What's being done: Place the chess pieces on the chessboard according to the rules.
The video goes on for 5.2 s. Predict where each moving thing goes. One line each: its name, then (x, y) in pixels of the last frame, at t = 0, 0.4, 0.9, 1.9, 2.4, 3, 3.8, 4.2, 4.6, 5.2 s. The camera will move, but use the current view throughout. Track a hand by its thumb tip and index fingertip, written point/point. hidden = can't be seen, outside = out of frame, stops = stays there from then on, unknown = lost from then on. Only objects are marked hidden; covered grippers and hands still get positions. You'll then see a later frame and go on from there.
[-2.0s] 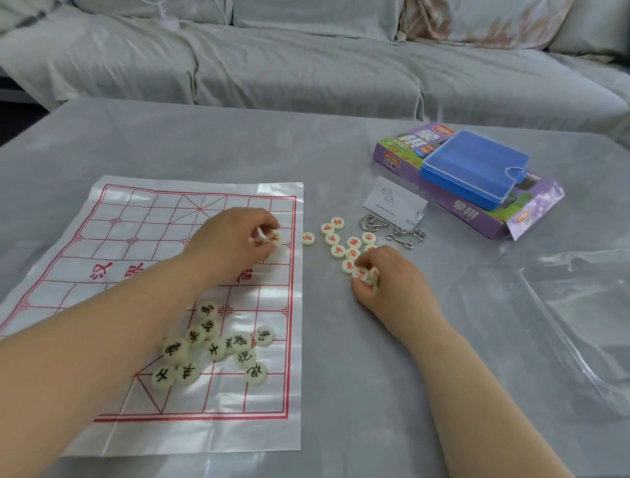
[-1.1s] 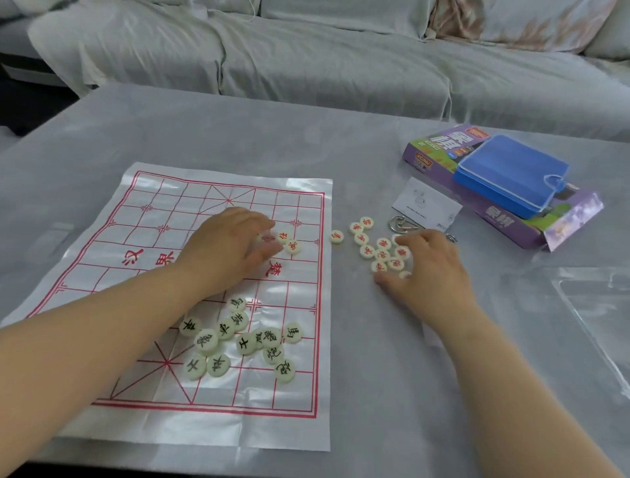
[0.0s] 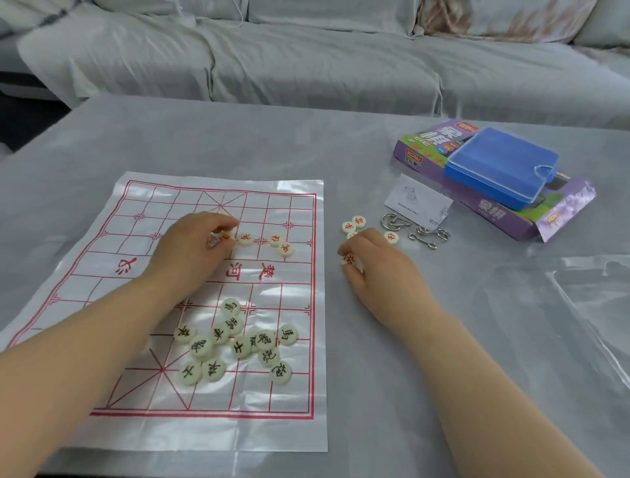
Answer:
red-character chess piece: (226, 235) (231, 243) (237, 250) (241, 249) (244, 254) (247, 261) stops
red-character chess piece: (349, 259) (329, 261) (301, 249) stops
red-character chess piece: hidden hidden hidden hidden hidden (341, 249) (217, 248) stops
red-character chess piece: hidden hidden hidden hidden (371, 251) (387, 255) (362, 226) (264, 247) stops
left hand: (232, 235)/(238, 216) (233, 244)/(238, 221) (244, 253)/(242, 222) (256, 257)/(251, 241) (308, 251)/(300, 240) (353, 243)/(355, 228) (218, 250)/(225, 227) (218, 246)/(224, 219) (345, 238)/(341, 216) (349, 238)/(350, 222)
right hand: (343, 254)/(335, 243) (320, 255)/(314, 239) (337, 244)/(335, 227) (344, 248)/(345, 234) (360, 261)/(366, 226) (379, 249)/(372, 228) (350, 231)/(348, 221) (268, 238)/(270, 214) (351, 248)/(353, 228) (370, 243)/(367, 231)

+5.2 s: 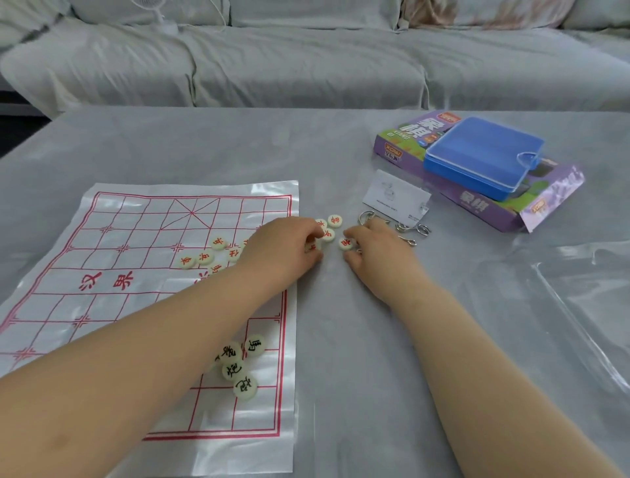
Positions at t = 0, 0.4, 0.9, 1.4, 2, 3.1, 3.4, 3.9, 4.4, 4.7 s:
plastic chessboard sheet: (159, 279) (159, 279) (159, 279) (159, 279) (159, 279) (159, 279) (159, 279) (159, 279) (143, 286) (138, 295)
red-character chess piece: (311, 243) (166, 258) (163, 271) (162, 272) (162, 272) (159, 271) (158, 271) (150, 281) stops
red-character chess piece: (348, 242) (350, 245) (277, 261) (279, 252) hidden hidden hidden hidden hidden hidden
red-character chess piece: hidden (317, 231) (317, 231) (317, 231) (317, 231) (251, 237) hidden hidden hidden hidden
left hand: (321, 239)/(323, 222) (174, 255)/(177, 231) (174, 269)/(171, 237) (169, 262)/(171, 236) (171, 266)/(177, 242) (169, 263)/(178, 237) (169, 266)/(179, 240) (141, 246)/(167, 241) (54, 388)/(58, 331) (47, 422)/(56, 344)
right hand: (345, 243)/(344, 230) (339, 243)/(341, 236) (249, 235)/(257, 212) (322, 225)/(318, 222) (226, 251)/(223, 237) (246, 235)/(242, 219) (224, 259)/(218, 248) (246, 284)/(236, 268) (245, 366)/(237, 315) (256, 371)/(244, 328)

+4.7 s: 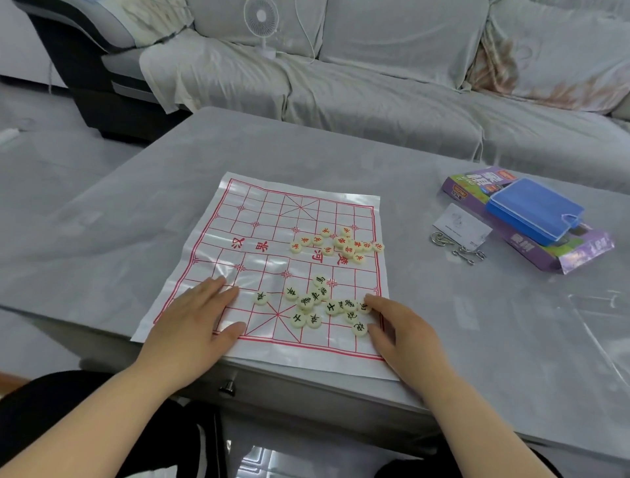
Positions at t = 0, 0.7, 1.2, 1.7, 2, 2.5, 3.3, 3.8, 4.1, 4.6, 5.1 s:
black soldier piece: (291, 294) (291, 294) (291, 294) (291, 294) (291, 294) (291, 294) (291, 294) (290, 274) (225, 239) (216, 245) (205, 254)
black horse piece: (364, 307) (364, 307) (371, 301) (348, 284) hidden hidden hidden hidden hidden (348, 285) (348, 285)
black elephant piece: (306, 302) (306, 302) (306, 302) (306, 302) (306, 302) (303, 300) (271, 307) stops
left hand: (249, 311)/(238, 270) (236, 279)/(220, 252) (241, 272)/(224, 242) (241, 270)/(228, 242) (242, 272)/(228, 244) (241, 272)/(228, 243) (236, 267)/(226, 240) (226, 269)/(207, 235) (220, 270)/(185, 227) (216, 270)/(186, 233) (216, 272)/(186, 234)
right hand: (367, 317)/(358, 289) (357, 302)/(364, 270) (362, 296)/(357, 279) (342, 276)/(333, 260) (317, 301)/(316, 281) (294, 302)/(300, 279) (292, 280)/(300, 263) (281, 269)/(282, 257) (226, 236)/(216, 220) (209, 247)/(212, 236) (193, 256)/(202, 243)

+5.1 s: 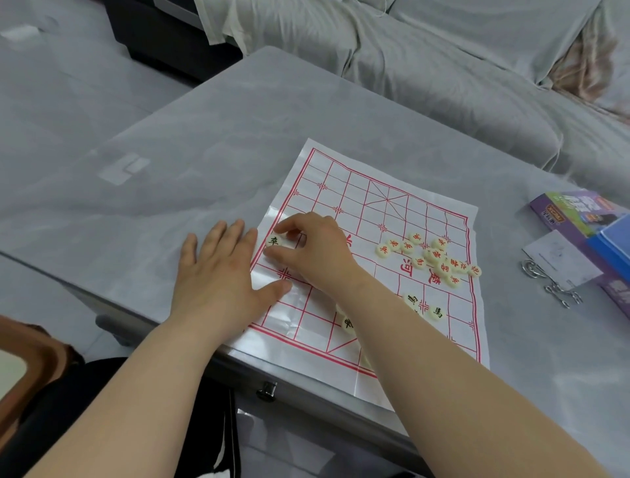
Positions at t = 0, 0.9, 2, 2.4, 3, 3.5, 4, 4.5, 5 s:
black soldier piece: (374, 336) (374, 336) (374, 336) (374, 336) (374, 336) (374, 336) (374, 336) (381, 336) (376, 282)
left hand: (289, 268)/(254, 211) (361, 348)/(349, 273) (273, 282)/(258, 225) (275, 276)/(261, 218) (279, 277)/(267, 226) (348, 326)/(341, 264) (351, 332)/(343, 275) (348, 342)/(341, 276) (355, 353)/(339, 278)
right hand: (262, 242)/(270, 225) (399, 348)/(402, 317) (323, 252)/(312, 232) (299, 265)/(312, 237) (319, 264)/(321, 241) (381, 352)/(391, 341) (395, 331)/(365, 307) (375, 331)/(366, 309) (367, 278)/(375, 269)

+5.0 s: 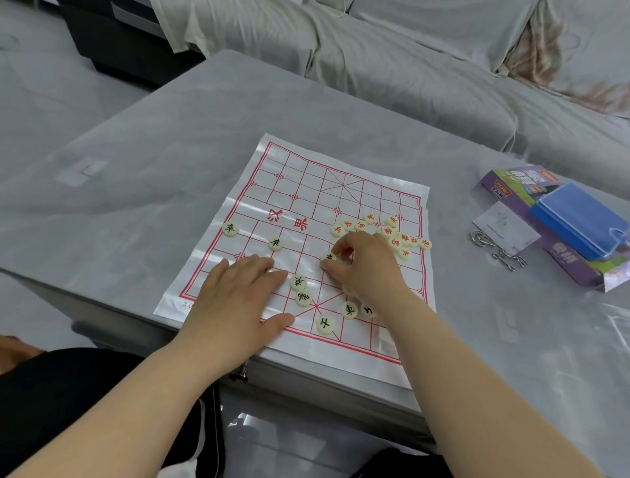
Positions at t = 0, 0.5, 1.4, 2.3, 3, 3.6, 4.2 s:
black soldier piece: (298, 282) (298, 282) (389, 257) (389, 271) (378, 274) stops
black soldier piece: hidden hidden (387, 308) (387, 308) (387, 308) (387, 308) (417, 297)
left hand: (299, 315)/(293, 256) (303, 309)/(287, 243) (311, 305)/(306, 247) (325, 311)/(306, 286) (331, 307)/(319, 265) (334, 310)/(323, 272) (341, 322)/(328, 294)
right hand: (320, 255)/(329, 247) (310, 266)/(290, 252) (381, 255)/(383, 244) (380, 267)/(382, 255) (371, 272)/(371, 258) (388, 297)/(390, 281) (408, 293)/(411, 277)

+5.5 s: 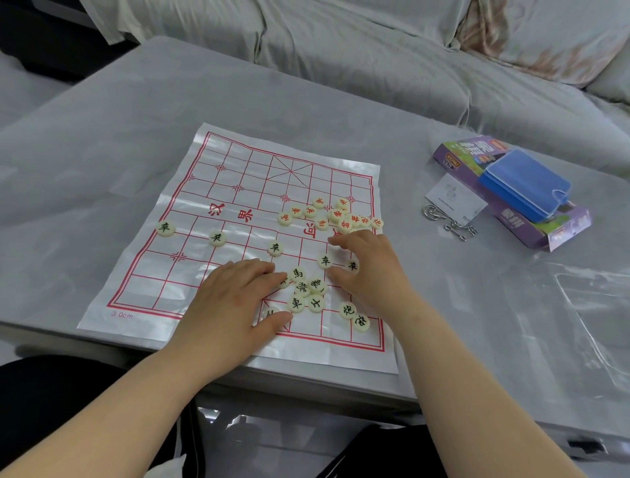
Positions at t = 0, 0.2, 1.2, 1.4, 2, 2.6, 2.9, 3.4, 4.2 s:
black soldier piece: (352, 265) (356, 266) (375, 270) stops
black cannon piece: (348, 310) (348, 310) (348, 310) (348, 310) (348, 310) (356, 288) (354, 287) (355, 289) hidden
black cannon piece: (361, 321) (361, 321) (361, 321) (361, 321) (361, 321) (365, 322) (366, 322) (369, 323) (255, 256)
left hand: (287, 307)/(280, 279) (287, 307)/(279, 280) (289, 312)/(281, 283) (295, 314)/(288, 261) (299, 320)/(290, 262) (301, 316)/(289, 264) (301, 317)/(288, 265) (301, 316)/(289, 264) (191, 283)/(167, 213)
right hand: (325, 260)/(323, 229) (322, 257)/(318, 238) (372, 267)/(368, 252) (373, 266)/(369, 246) (332, 308)/(342, 279) (345, 282)/(354, 268) (340, 281)/(355, 271) (367, 320)/(374, 296) (246, 253)/(234, 231)

